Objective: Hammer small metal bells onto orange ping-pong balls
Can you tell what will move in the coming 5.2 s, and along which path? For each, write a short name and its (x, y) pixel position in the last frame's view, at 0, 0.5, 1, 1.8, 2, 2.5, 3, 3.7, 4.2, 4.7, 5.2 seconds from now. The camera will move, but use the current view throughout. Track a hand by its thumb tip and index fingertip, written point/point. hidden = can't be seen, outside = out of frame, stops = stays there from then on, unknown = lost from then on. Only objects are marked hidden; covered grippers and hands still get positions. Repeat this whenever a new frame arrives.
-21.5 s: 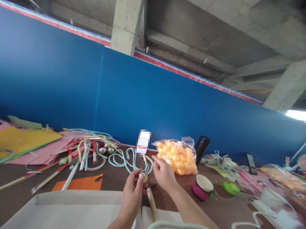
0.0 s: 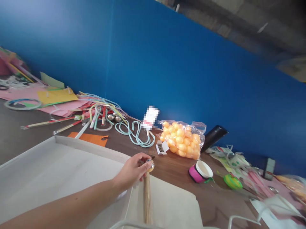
orange ping-pong ball with metal bell: (151, 167) (151, 167) (147, 158) (155, 158) (156, 159) (156, 159) (155, 159) (156, 156) stops
left hand: (151, 162)/(151, 160) (152, 162)/(151, 160) (145, 152)/(148, 153) (147, 154)/(145, 149) (154, 145)/(152, 143) (166, 146)/(164, 142) (165, 143)/(163, 140) (151, 149)/(151, 149) (153, 154)/(152, 154) (153, 156)/(151, 153) (155, 157)/(151, 156)

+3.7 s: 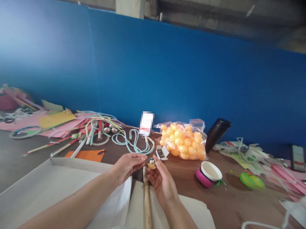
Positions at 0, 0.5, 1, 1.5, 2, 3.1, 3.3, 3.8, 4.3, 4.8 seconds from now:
left hand: (145, 157)/(146, 157) (147, 162)/(147, 162) (147, 164)/(147, 161) (149, 165)/(147, 164) (148, 165)/(147, 164) (147, 162)/(146, 161) (147, 162)/(146, 162) (148, 165)/(147, 164) (147, 163)/(146, 163) (148, 165)/(148, 163)
right hand: (158, 162)/(156, 156) (154, 163)/(152, 161) (153, 163)/(152, 160) (153, 164)/(152, 161) stops

